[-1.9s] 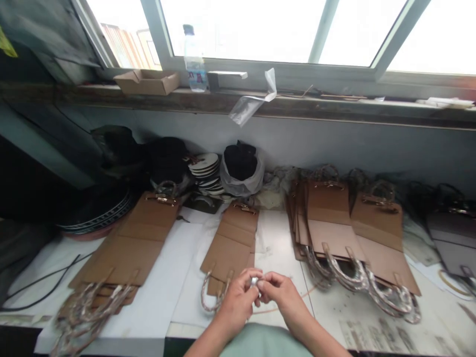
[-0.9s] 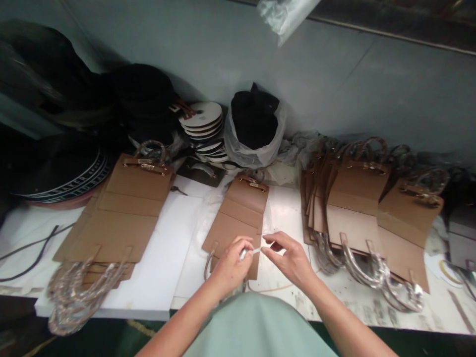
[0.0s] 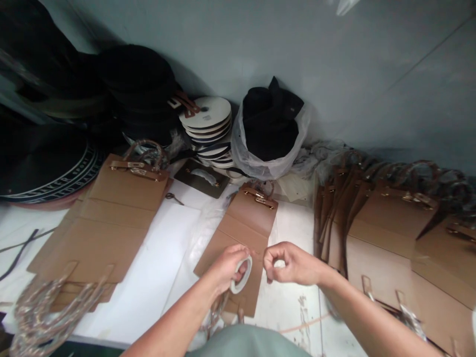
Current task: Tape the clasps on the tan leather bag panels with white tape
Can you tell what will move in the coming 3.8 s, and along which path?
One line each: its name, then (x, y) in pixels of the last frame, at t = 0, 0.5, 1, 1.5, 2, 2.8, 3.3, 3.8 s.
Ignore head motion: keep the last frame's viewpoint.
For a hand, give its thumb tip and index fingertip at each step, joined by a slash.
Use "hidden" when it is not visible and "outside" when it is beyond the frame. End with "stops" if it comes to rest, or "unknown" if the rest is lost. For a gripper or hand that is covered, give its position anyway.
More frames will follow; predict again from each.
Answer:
white tape roll: (241, 274) (239, 273) (234, 265) (230, 256) (226, 246) (241, 267) (236, 262) (234, 274)
tan leather bag panel: (239, 241) (239, 241) (239, 241) (237, 248) (253, 258) stops
left hand: (252, 255)/(254, 258) (244, 251)/(242, 256) (238, 244)/(241, 249) (218, 232)/(214, 240) (237, 245)/(236, 249) (252, 268)/(251, 264) (247, 259)/(247, 261) (237, 250)/(236, 252)
right hand: (268, 264)/(269, 268) (258, 196)/(261, 199) (258, 194)/(263, 198) (261, 196)/(264, 201) (289, 229)/(295, 236) (252, 263)/(255, 271) (253, 259)/(256, 267) (254, 227)/(255, 233)

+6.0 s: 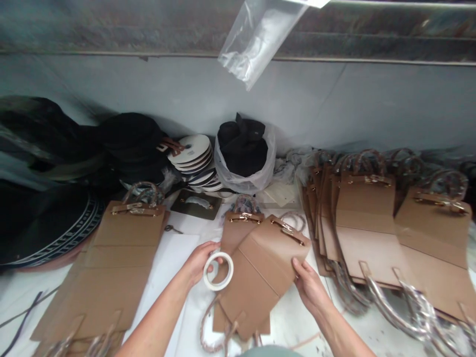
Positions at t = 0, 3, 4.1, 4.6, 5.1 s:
white tape roll: (218, 271) hidden hidden hidden outside
tan leather bag panel: (115, 266) (97, 291) (53, 295) outside (245, 271)
stack of tan leather bag panels: (73, 283) (90, 298) (83, 312) outside (236, 274)
left hand: (222, 244)/(222, 249) (19, 323)/(19, 326) unknown
right hand: (292, 260)/(288, 258) (116, 278)/(130, 276) (65, 282)/(87, 267) outside (254, 274)/(253, 266)

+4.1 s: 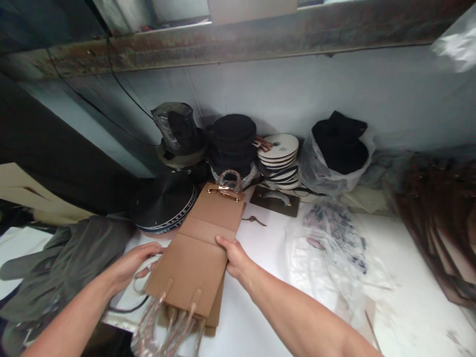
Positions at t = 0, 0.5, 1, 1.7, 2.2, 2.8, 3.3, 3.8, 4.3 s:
white tape roll: hidden hidden outside outside outside outside outside (453, 328) (418, 235)
tan leather bag panel: (199, 248) (243, 324) (357, 263) (373, 260) stops
stack of tan leather bag panels: (195, 273) (185, 293) (321, 271) (304, 234) stops
right hand: (216, 238)/(216, 231) (352, 326)/(305, 314) (393, 265)/(384, 258) outside outside outside outside (474, 246)/(469, 247) (420, 216)/(412, 218)

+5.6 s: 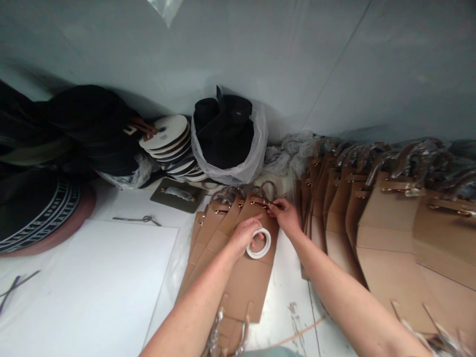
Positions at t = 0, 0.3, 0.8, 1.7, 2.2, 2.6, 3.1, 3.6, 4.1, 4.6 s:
white tape roll: (258, 243) (258, 243) (243, 283) (250, 292) (251, 286) (242, 289) (243, 284) (248, 258) (250, 228) (246, 229)
tan leather bag panel: (245, 263) (244, 263) (249, 296) (250, 300) stops
left hand: (262, 224)/(265, 220) (262, 224)/(265, 220) (250, 261)/(251, 271) (257, 289)/(259, 274) (261, 289)/(258, 279) (254, 283)/(258, 285) (252, 264)/(250, 270) (253, 237)/(255, 238) (250, 213)/(255, 209) (247, 213)/(245, 215)
right hand: (269, 204)/(271, 204) (269, 209)/(266, 208) (281, 247)/(281, 249) (254, 287)/(258, 290) (259, 285)/(260, 288) (259, 276)/(262, 271) (259, 265)/(261, 271) (266, 231)/(267, 235) (263, 216)/(264, 218) (257, 210)/(260, 212)

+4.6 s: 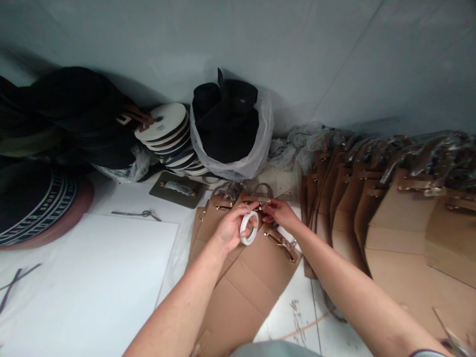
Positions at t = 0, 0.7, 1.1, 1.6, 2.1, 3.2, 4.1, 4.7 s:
white tape roll: (249, 228) (239, 251) (214, 286) (224, 308) (229, 314) (228, 287) (229, 248) (231, 243)
tan leather bag panel: (229, 238) (231, 237) (242, 250) stops
left hand: (250, 211)/(249, 212) (243, 233)/(239, 239) (223, 264)/(224, 269) (236, 304)/(243, 295) (237, 314)/(244, 295) (238, 284)/(241, 286) (232, 228)/(232, 231) (233, 223)/(231, 226)
right hand: (260, 206)/(264, 208) (262, 211)/(260, 213) (279, 229)/(281, 225) (237, 304)/(236, 301) (238, 318)/(241, 315) (249, 277)/(249, 267) (236, 211)/(238, 213) (234, 209)/(239, 208)

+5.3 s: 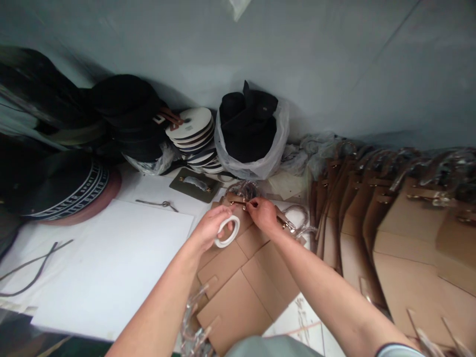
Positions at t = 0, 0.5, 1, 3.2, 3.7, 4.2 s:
white tape roll: (227, 231) hidden hidden hidden hidden outside
tan leather bag panel: (253, 288) (251, 287) (236, 294) hidden outside outside
tan leather bag panel: (232, 256) (251, 257) (253, 258) hidden hidden hidden
left hand: (234, 212)/(235, 215) (234, 262)/(228, 266) (237, 256)/(232, 258) unknown
right hand: (247, 202)/(247, 205) (304, 291)/(307, 288) (297, 312)/(287, 307) unknown

